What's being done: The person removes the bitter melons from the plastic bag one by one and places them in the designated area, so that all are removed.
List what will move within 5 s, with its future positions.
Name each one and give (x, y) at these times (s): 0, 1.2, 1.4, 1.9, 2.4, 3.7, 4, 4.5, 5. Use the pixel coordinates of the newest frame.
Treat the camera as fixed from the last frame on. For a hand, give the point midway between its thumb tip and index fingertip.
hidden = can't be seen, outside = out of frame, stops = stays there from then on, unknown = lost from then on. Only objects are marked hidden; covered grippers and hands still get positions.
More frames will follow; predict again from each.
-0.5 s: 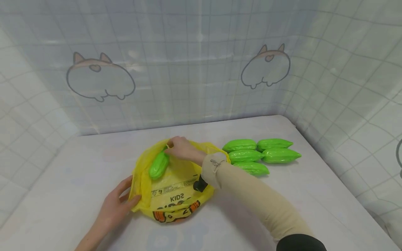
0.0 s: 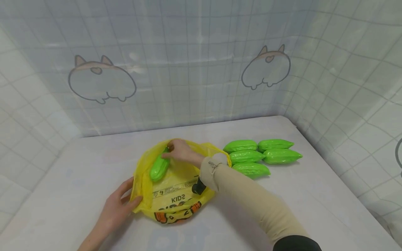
green toy bitter melon: (160, 167) (160, 171) (162, 174) (160, 177) (162, 179) (206, 173) (225, 172) (262, 164) (285, 161)
right hand: (158, 151) (163, 155) (163, 156) (158, 158) (163, 161) (216, 159) (237, 160) (277, 158) (300, 160)

